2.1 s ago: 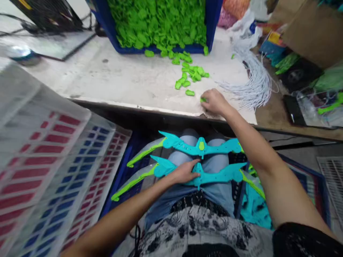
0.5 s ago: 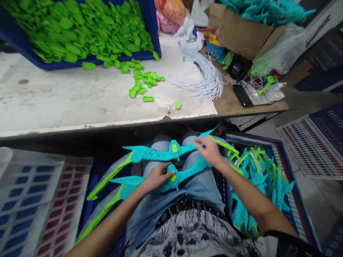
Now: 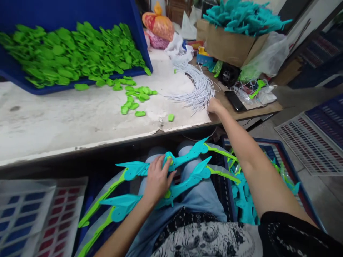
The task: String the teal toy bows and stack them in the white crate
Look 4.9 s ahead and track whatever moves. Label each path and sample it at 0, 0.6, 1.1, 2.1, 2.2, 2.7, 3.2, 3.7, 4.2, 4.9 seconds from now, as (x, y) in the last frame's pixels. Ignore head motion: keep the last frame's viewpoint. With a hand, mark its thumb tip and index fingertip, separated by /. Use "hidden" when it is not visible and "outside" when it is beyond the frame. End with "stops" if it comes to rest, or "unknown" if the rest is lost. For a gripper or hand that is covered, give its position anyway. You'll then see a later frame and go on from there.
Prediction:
white bowstring: hidden (224, 142) (221, 137) (217, 134) (217, 133) (217, 196) (190, 204) stops
white bowstring: hidden (225, 134) (226, 134) (222, 132) (222, 131) (233, 134) (214, 148) (260, 137) (243, 147) (237, 154)
left hand: (173, 169)/(171, 160) (180, 167)/(178, 161) (233, 189)/(234, 186) (236, 187)/(239, 189) (236, 187)/(239, 190) (210, 197)/(205, 206) unknown
right hand: (205, 111)/(207, 106) (245, 187)/(244, 186) (244, 186)/(243, 188) (243, 188)/(239, 188) (242, 188)/(240, 188) (243, 186)/(241, 187) (245, 189)/(245, 190) (245, 160)/(244, 162) (234, 155)/(232, 157) (231, 158)/(231, 156)

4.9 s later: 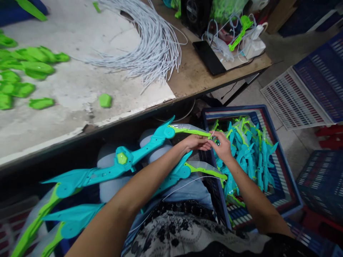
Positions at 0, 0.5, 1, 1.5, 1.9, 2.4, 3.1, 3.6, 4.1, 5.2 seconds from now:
teal toy bow with green tips: (123, 161) (123, 159) (121, 161) (122, 155) (119, 156) (119, 156) (19, 218) (7, 226) outside outside
white bowstring: (215, 132) (129, 149) (105, 218) hidden outside outside hidden outside hidden hidden
right hand: (209, 138)/(209, 136) (210, 135)/(213, 122) (113, 180)/(102, 175) (125, 159)/(107, 160) (125, 157)/(108, 158) (125, 157)/(109, 158) outside outside unknown

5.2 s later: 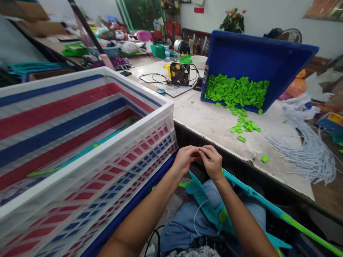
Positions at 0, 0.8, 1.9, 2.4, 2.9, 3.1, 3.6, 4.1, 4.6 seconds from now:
teal toy bow with green tips: (222, 218) (222, 218) (227, 248) (227, 246) (228, 247) (228, 247) (226, 248) (219, 249) (222, 252)
white bowstring: (195, 221) (195, 221) outside (191, 241) (194, 242) (194, 241) (197, 239) (193, 243) (200, 234)
white bowstring: hidden outside (249, 240) stops
left hand: (199, 149)/(199, 151) (198, 162)/(201, 162) (169, 189)/(171, 187) (173, 172)/(175, 172) (175, 169)/(177, 169) (175, 169)/(178, 169) (180, 167)/(177, 164) (177, 166)/(179, 164) (181, 164)/(181, 163)
right hand: (201, 151)/(197, 149) (204, 158)/(202, 161) (186, 192)/(183, 180) (186, 193)/(184, 181) (185, 192)/(184, 181) (185, 192)/(184, 181) (184, 194)/(183, 182) (183, 162)/(181, 160) (185, 159)/(187, 161)

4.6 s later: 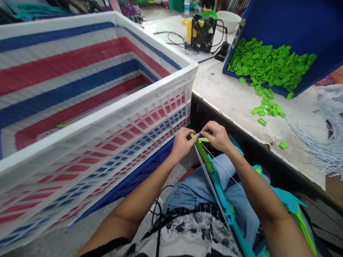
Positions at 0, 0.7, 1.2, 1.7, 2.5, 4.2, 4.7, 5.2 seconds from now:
teal toy bow with green tips: (258, 172) (258, 172) (258, 172) (258, 172) (258, 172) hidden (48, 81) (118, 121)
teal toy bow with green tips: (228, 211) (228, 205) (230, 205) (234, 209) (234, 215) hidden (57, 94) (121, 132)
small green plastic cap: hidden hidden hidden hidden hidden hidden (58, 92) (121, 131)
white bowstring: (214, 194) (225, 199) (228, 202) (225, 196) (215, 203) hidden hidden hidden
left hand: (197, 135)/(197, 134) (203, 125)/(201, 125) (209, 132)/(204, 133) (208, 136)/(209, 134) (201, 141)/(202, 143) unknown
right hand: (203, 130)/(204, 133) (204, 136)/(202, 138) (207, 131)/(202, 126) (210, 133)/(204, 134) (203, 138)/(200, 141) unknown

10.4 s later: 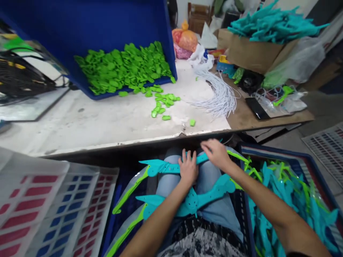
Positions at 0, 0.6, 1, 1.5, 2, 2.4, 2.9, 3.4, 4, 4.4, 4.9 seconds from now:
small green plastic cap: (192, 122) (194, 134) (205, 156) (192, 164) (193, 164) (192, 166) hidden hidden hidden hidden hidden
small green plastic cap: (167, 118) (167, 118) (167, 118) (167, 118) (167, 118) (167, 118) (164, 116) (182, 120) (187, 137) (189, 161) (191, 160)
left hand: (196, 164)/(196, 152) (185, 169)/(183, 151) (188, 167)/(188, 162) (191, 161)/(193, 158) (194, 164)/(191, 159) (194, 165)/(190, 160) (191, 172)/(194, 158) (193, 171)/(193, 156) (189, 159)/(191, 155) (191, 158)/(191, 157) (193, 159)/(190, 154)
right hand: (202, 149)/(199, 150) (192, 138)/(190, 132) (203, 162)/(202, 157) (193, 170)/(191, 166) (192, 168)/(194, 155) (192, 168)/(192, 156) (166, 117)/(164, 116) (182, 124)/(180, 122) (188, 143)/(184, 137) (190, 165)/(187, 162) (190, 165)/(190, 149)

